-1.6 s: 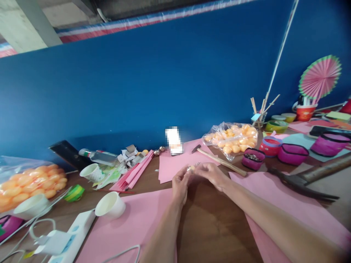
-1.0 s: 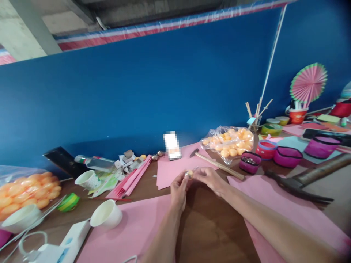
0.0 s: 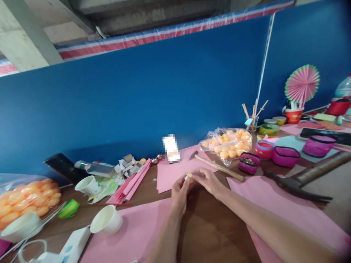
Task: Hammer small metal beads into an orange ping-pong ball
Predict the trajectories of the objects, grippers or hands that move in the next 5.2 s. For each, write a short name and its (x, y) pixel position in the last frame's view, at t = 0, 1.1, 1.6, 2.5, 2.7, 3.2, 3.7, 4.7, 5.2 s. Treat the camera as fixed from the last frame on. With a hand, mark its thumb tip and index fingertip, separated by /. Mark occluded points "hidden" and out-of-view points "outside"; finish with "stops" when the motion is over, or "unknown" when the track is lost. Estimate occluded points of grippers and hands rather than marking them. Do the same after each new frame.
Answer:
orange ping-pong ball with metal studs: (189, 177) (188, 177) (178, 185) (184, 178) (185, 179) stops
left hand: (189, 178)/(189, 172) (183, 176)/(188, 173) (175, 176)/(180, 180) (179, 177)/(183, 172) (180, 176)/(184, 172) (180, 176)/(184, 173) (181, 176)/(185, 173) (181, 176)/(184, 174) (184, 177)/(187, 176)
right hand: (193, 176)/(191, 175) (193, 178)/(191, 172) (202, 171)/(200, 174) (204, 170)/(202, 173) (204, 169)/(203, 169) (203, 168)/(203, 172) stops

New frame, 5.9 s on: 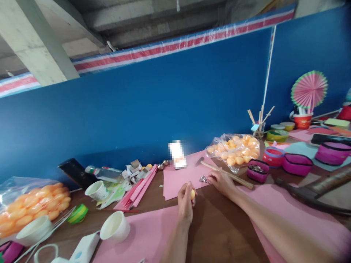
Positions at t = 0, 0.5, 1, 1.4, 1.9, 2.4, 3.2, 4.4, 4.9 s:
orange ping-pong ball with metal studs: (192, 194) (192, 194) (192, 185) (192, 185) (195, 183) stops
left hand: (190, 185)/(194, 192) (189, 185)/(194, 192) (190, 184)/(190, 178) (191, 184)/(190, 178) (193, 184)/(193, 179) stops
right hand: (211, 177)/(209, 181) (210, 177)/(209, 181) (212, 176)/(209, 179) (212, 176)/(209, 178) (204, 179)/(203, 181) (202, 184)/(203, 188) (202, 184)/(200, 188) stops

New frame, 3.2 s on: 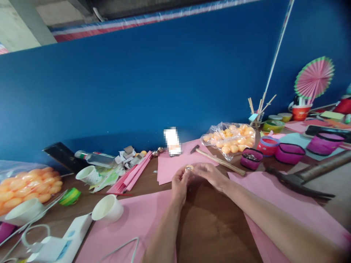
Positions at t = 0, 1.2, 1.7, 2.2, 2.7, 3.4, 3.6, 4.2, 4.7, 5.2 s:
right hand: (196, 170)/(193, 174) (196, 171)/(194, 175) (196, 171)/(193, 174) (196, 171)/(194, 175) (195, 171)/(194, 173) (194, 170)/(195, 172) (195, 169)/(195, 170) (193, 174)/(190, 168) (193, 174)/(191, 168) (194, 171)/(192, 166)

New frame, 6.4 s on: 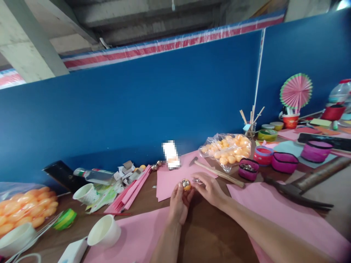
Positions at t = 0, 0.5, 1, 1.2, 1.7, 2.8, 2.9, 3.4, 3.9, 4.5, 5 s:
left hand: (181, 184)/(184, 181) (175, 183)/(181, 180) (178, 183)/(183, 179) (179, 183)/(181, 177) (184, 184)/(183, 177) (188, 185)/(185, 178) stops
right hand: (196, 182)/(192, 177) (203, 178)/(202, 180) (204, 179)/(202, 180) (200, 178)/(200, 179) (194, 181)/(192, 182) (193, 184)/(191, 185) (193, 184)/(190, 185) (193, 184)/(192, 187) stops

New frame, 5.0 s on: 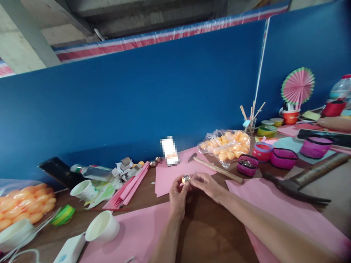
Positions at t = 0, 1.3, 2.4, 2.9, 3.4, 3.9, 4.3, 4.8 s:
orange ping-pong ball with metal studs: (186, 180) (187, 181) (187, 181) (177, 179) (167, 180) stops
small hammer with light wooden handle: (215, 168) (215, 168) (215, 168) (214, 167) (199, 173) (195, 178) stops
left hand: (188, 182)/(185, 176) (185, 181)/(188, 176) (183, 181)/(183, 175) (174, 180)/(172, 173) (167, 180)/(165, 175) stops
right hand: (192, 181)/(191, 184) (191, 183)/(187, 177) (192, 184)/(187, 174) (214, 166)/(210, 164) (197, 174)/(197, 173) (196, 179)/(190, 172) stops

